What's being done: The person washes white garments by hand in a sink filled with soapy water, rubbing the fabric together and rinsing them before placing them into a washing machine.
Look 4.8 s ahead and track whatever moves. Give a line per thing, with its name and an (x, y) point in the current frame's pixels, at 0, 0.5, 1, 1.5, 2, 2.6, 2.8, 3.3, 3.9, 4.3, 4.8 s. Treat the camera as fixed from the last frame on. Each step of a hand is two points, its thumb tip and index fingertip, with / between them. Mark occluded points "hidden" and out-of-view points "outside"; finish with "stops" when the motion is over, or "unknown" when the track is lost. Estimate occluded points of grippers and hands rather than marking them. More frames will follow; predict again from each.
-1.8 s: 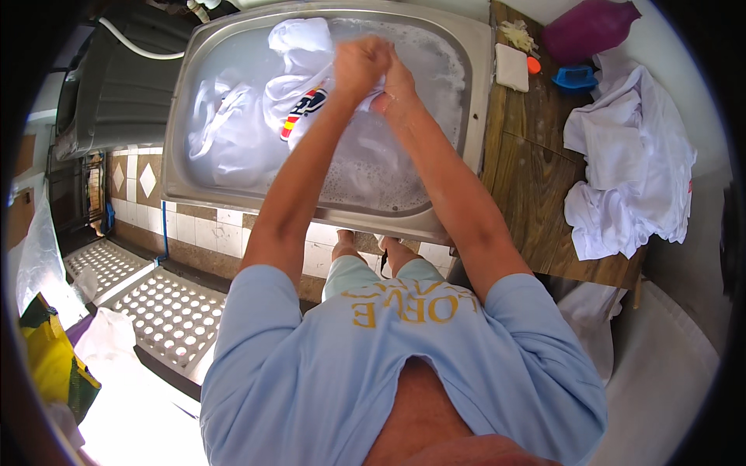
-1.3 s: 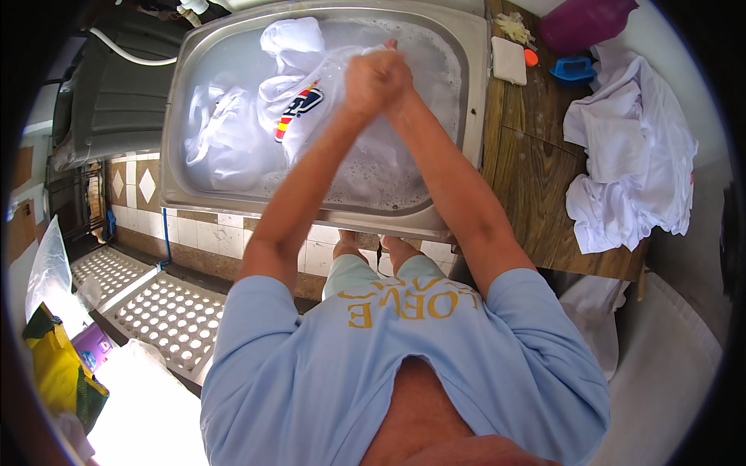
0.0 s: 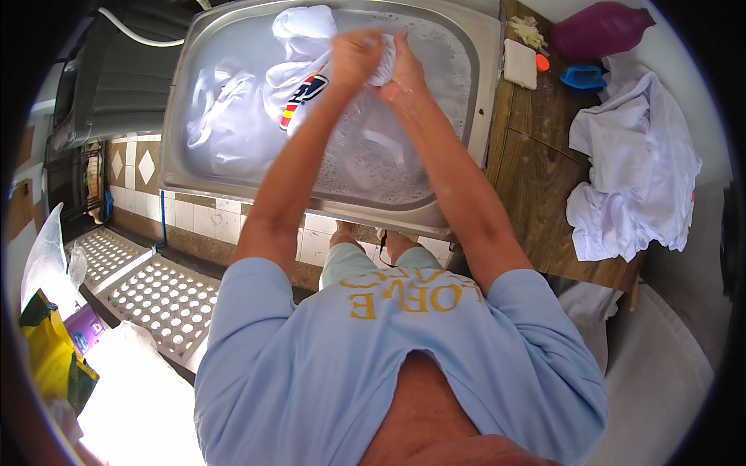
white tank top with colorful logo: (307, 89) (305, 90) (343, 66) (335, 75) (340, 79) (313, 83) (309, 89) (307, 55) (335, 109) (324, 83) (317, 92)
left hand: (372, 27)/(369, 36) (382, 30)/(378, 38) (343, 27)/(355, 44) (368, 49)/(366, 55) (365, 54)/(368, 53) (396, 25)/(390, 32) (382, 39)/(374, 46) (280, 53)/(286, 51) (290, 99)/(282, 86) (245, 44)/(253, 51) (283, 56)/(285, 40)
right hand: (409, 34)/(380, 39) (399, 36)/(369, 41) (409, 20)/(391, 20) (389, 36)/(389, 33) (406, 31)/(392, 34) (410, 30)/(385, 36) (410, 22)/(386, 34) outside (443, 110)/(455, 99) (460, 40)/(460, 34) (384, 54)/(386, 37)

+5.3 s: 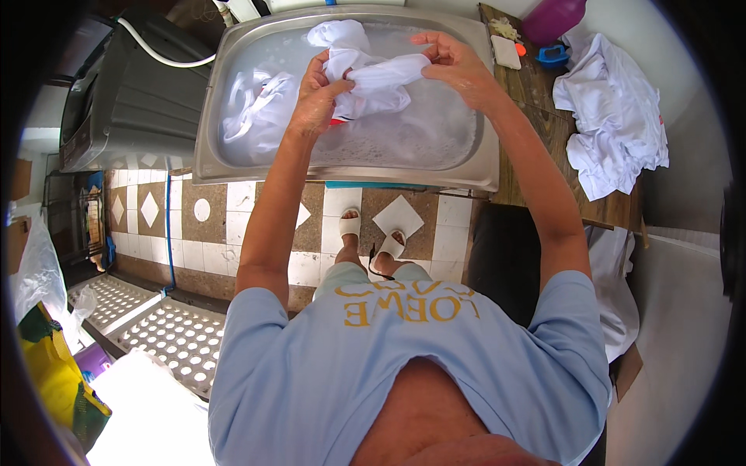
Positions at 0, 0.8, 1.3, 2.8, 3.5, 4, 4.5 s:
white tank top with colorful logo: (367, 86) (358, 81) (380, 89) (363, 70) (355, 43) (374, 37) (391, 33)
left hand: (354, 83)/(341, 51) (345, 78)/(334, 41) (395, 70)/(397, 53) (309, 35)/(305, 35) outside unknown
right hand: (425, 72)/(412, 45) (395, 59)/(396, 49) (418, 62)/(423, 54) (464, 34)/(458, 19) unknown

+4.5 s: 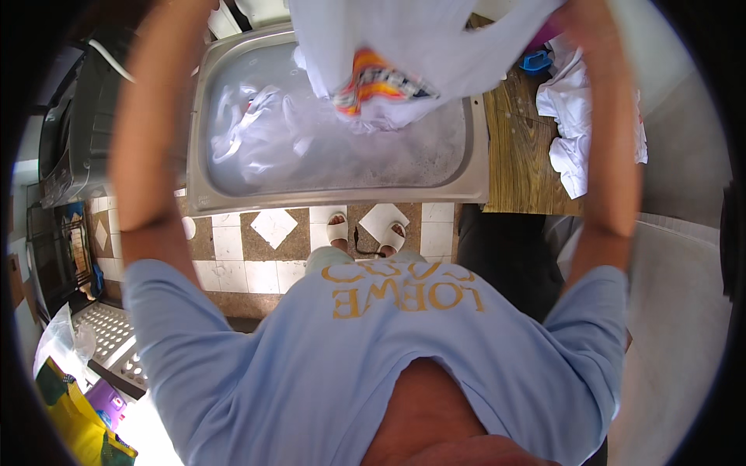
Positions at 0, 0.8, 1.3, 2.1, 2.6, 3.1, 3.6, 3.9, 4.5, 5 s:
white tank top with colorful logo: (390, 61) (376, 103) (375, 107) (393, 82) (375, 100) (368, 126) (387, 105) (382, 122) (389, 107) (403, 99)
left hand: outside (373, 70)/(371, 63) (418, 73)/(412, 68) (362, 81)/(365, 80) (390, 32)/(383, 34) (307, 107)/(309, 96) (384, 68)/(387, 50) (425, 86)/(412, 92) (458, 27)/(438, 27) (347, 81)/(348, 69)
right hand: outside (402, 65)/(397, 62) (412, 63)/(400, 62) (451, 17)/(444, 3) (415, 84)/(415, 64) (369, 130)/(372, 117) (431, 61)/(406, 61) (398, 66)/(383, 69) (400, 47)/(395, 39) (451, 41)/(440, 32)

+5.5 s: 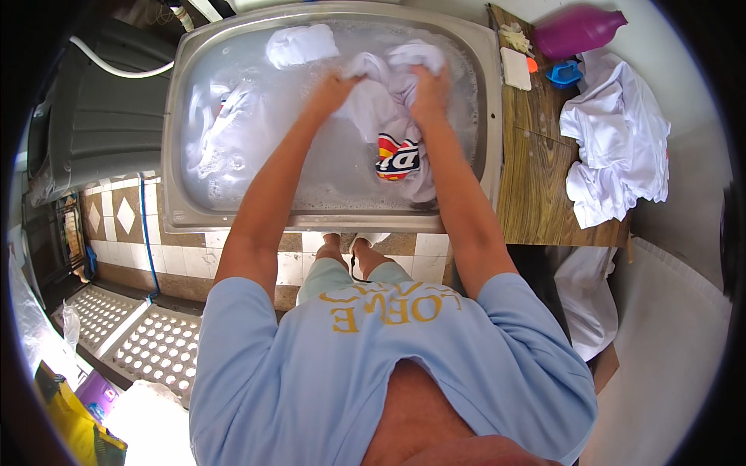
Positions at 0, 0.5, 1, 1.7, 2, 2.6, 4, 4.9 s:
white tank top with colorful logo: (390, 116) (397, 122) (380, 121) (446, 94) (404, 79) (368, 109) (417, 103) (407, 103)
left hand: (360, 83)/(345, 80) (453, 100)/(438, 96) (383, 41)/(372, 36) outside/(479, 6) outside/(444, 1) (339, 70)/(334, 73) (318, 52)/(323, 60) (308, 74)/(306, 72)
right hand: (416, 64)/(424, 52) (424, 65)/(415, 57) (406, 46)/(398, 47) unknown

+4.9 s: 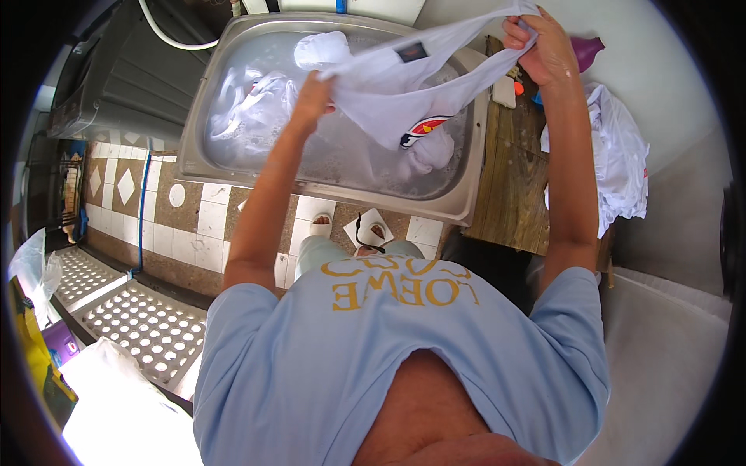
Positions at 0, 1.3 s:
white tank top with colorful logo: (408, 99) (396, 119)
left hand: (334, 70)/(332, 70) (405, 60)/(402, 49)
right hand: (524, 13)/(524, 5) (396, 82)/(406, 47)

